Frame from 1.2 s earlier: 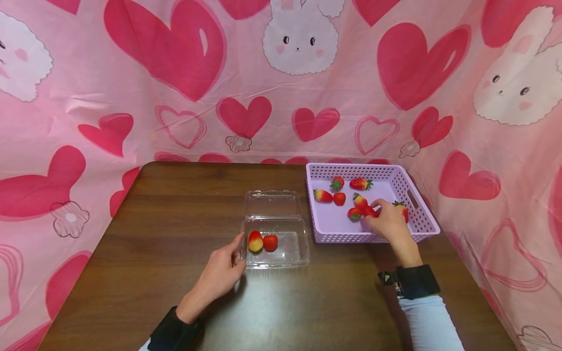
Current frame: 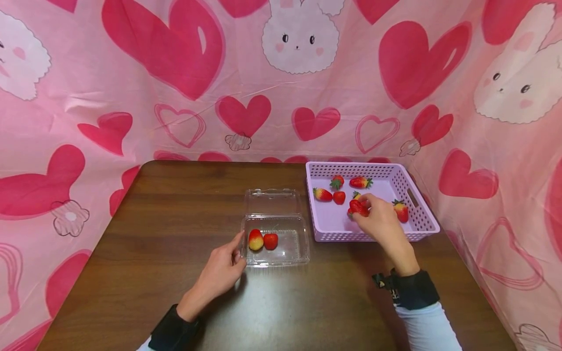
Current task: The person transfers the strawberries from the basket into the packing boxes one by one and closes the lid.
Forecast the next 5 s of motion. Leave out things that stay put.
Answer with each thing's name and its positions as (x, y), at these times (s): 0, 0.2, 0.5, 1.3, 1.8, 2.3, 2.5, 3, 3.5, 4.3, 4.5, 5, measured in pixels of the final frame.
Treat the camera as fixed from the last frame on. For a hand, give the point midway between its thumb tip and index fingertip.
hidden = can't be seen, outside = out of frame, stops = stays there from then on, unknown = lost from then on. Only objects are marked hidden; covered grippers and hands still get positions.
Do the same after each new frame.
large red and yellow strawberry: (359, 208) (357, 208) (352, 209) (334, 213) (323, 217) (309, 221) (302, 223) (292, 228) (285, 231) stops
right hand: (357, 210) (355, 211) (351, 211) (334, 214) (321, 219) (306, 225) (299, 228) (288, 233) (282, 235) stops

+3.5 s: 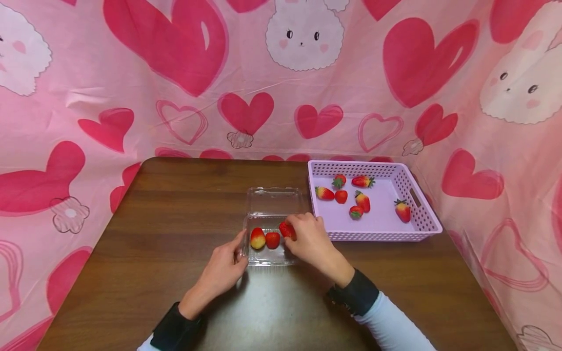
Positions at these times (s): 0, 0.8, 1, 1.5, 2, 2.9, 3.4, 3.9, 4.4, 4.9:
right hand: (284, 234) (284, 237) (284, 238) (283, 238) (284, 237) (286, 234) (296, 222) (317, 210) (331, 207) (344, 209)

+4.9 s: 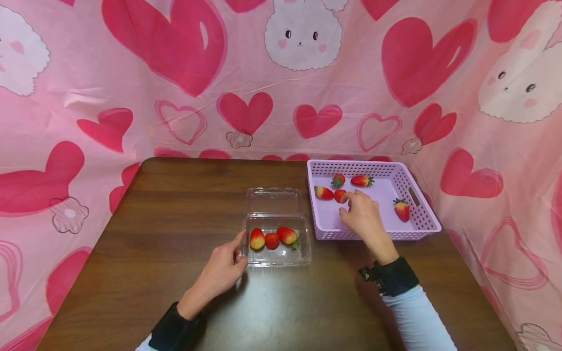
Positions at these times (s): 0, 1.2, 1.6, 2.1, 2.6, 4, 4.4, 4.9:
right hand: (343, 208) (353, 211) (352, 211) (351, 214) (351, 217) (350, 220) (350, 217) (350, 211)

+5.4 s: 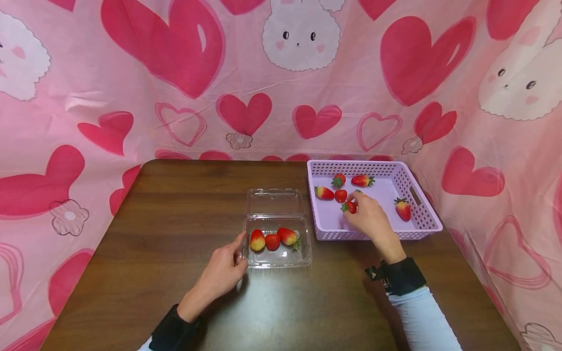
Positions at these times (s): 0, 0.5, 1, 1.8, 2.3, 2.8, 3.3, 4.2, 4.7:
small round red strawberry: (350, 207) (347, 206) (341, 207) (326, 211) (319, 216) (311, 224) (302, 232) (294, 244) (294, 246)
right hand: (348, 208) (345, 207) (340, 207) (324, 212) (316, 217) (306, 228) (297, 238) (289, 251) (288, 252)

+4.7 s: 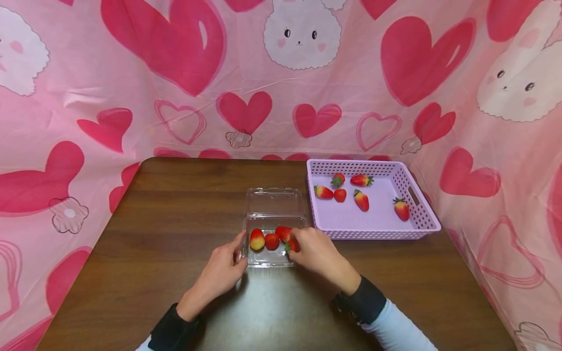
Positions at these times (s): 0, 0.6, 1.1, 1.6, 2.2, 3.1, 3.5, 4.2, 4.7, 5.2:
right hand: (288, 251) (288, 253) (288, 253) (287, 251) (290, 239) (303, 226) (318, 216) (337, 210) (347, 207) (355, 206)

